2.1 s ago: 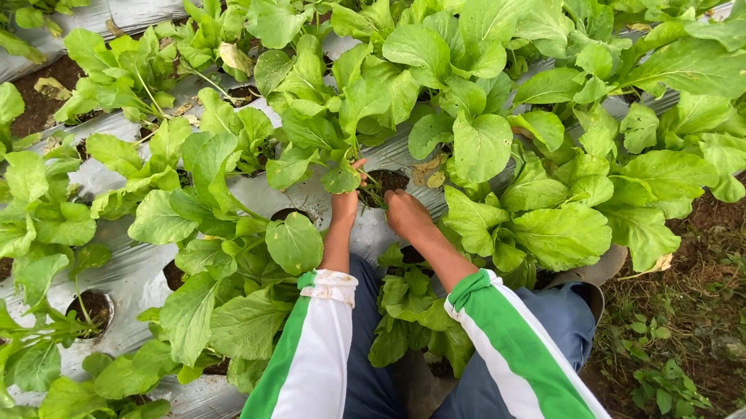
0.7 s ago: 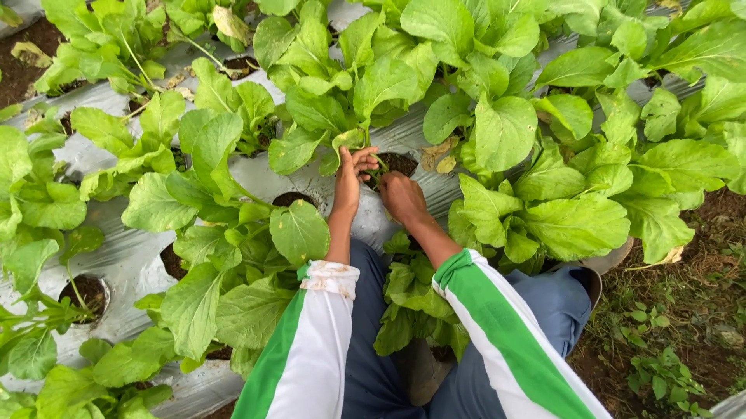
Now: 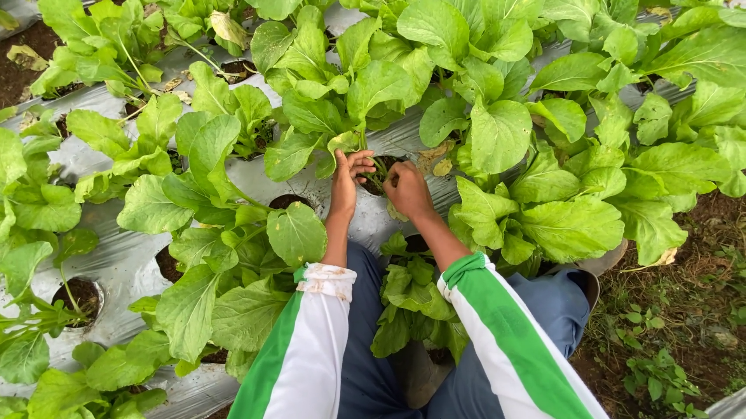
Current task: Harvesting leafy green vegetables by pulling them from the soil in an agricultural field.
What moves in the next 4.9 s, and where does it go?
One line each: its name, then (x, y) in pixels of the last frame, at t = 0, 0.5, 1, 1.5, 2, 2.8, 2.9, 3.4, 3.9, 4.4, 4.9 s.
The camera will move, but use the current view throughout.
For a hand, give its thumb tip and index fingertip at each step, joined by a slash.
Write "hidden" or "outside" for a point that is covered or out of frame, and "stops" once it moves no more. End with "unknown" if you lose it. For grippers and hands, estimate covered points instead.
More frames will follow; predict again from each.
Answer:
right hand: (389, 180)/(390, 178) (373, 191)/(367, 189) (369, 191)/(363, 190) (379, 185)/(375, 183) (377, 191)/(370, 184) (389, 192)/(387, 186) (384, 194)/(386, 185) (380, 187)/(383, 182) (382, 187)/(381, 185) (404, 175)/(404, 175) (385, 194)/(388, 185)

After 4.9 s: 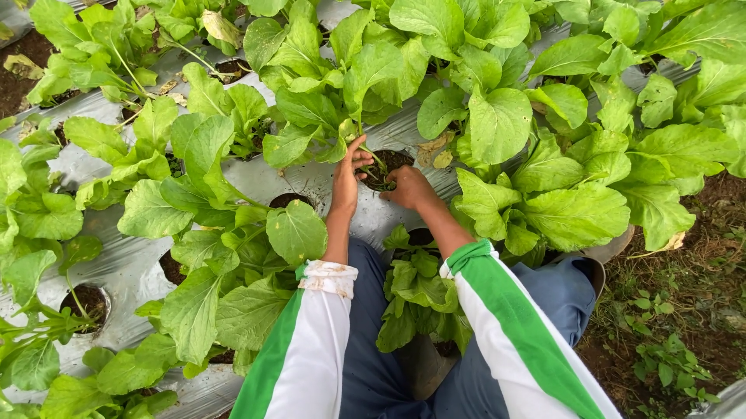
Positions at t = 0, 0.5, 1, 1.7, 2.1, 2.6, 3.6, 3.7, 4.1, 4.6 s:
right hand: (384, 190)/(387, 180) (384, 186)/(386, 184) (387, 180)/(386, 181) (393, 168)/(393, 169) (389, 185)/(389, 180) (387, 184)/(391, 174) (384, 159)/(398, 155) (387, 160)/(395, 157) (403, 166)/(401, 163) (383, 161)/(394, 159)

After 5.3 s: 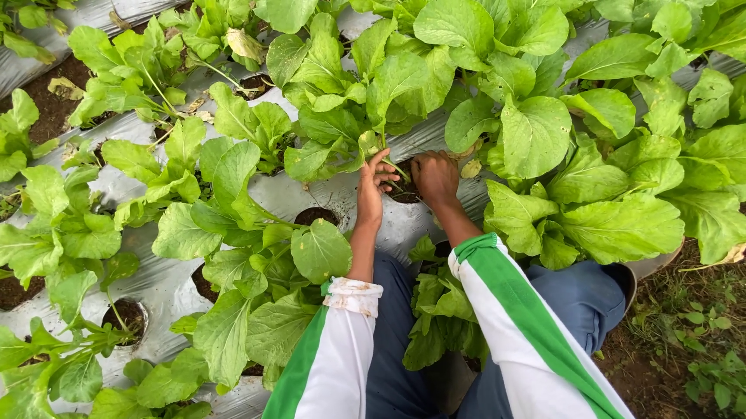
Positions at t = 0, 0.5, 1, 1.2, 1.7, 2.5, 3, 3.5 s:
right hand: (413, 165)/(416, 164) (421, 163)/(420, 166) (412, 164)/(411, 163) (409, 170)/(409, 167) (415, 164)/(415, 161) (418, 185)/(414, 178) (417, 186)/(413, 181) (418, 215)/(417, 201)

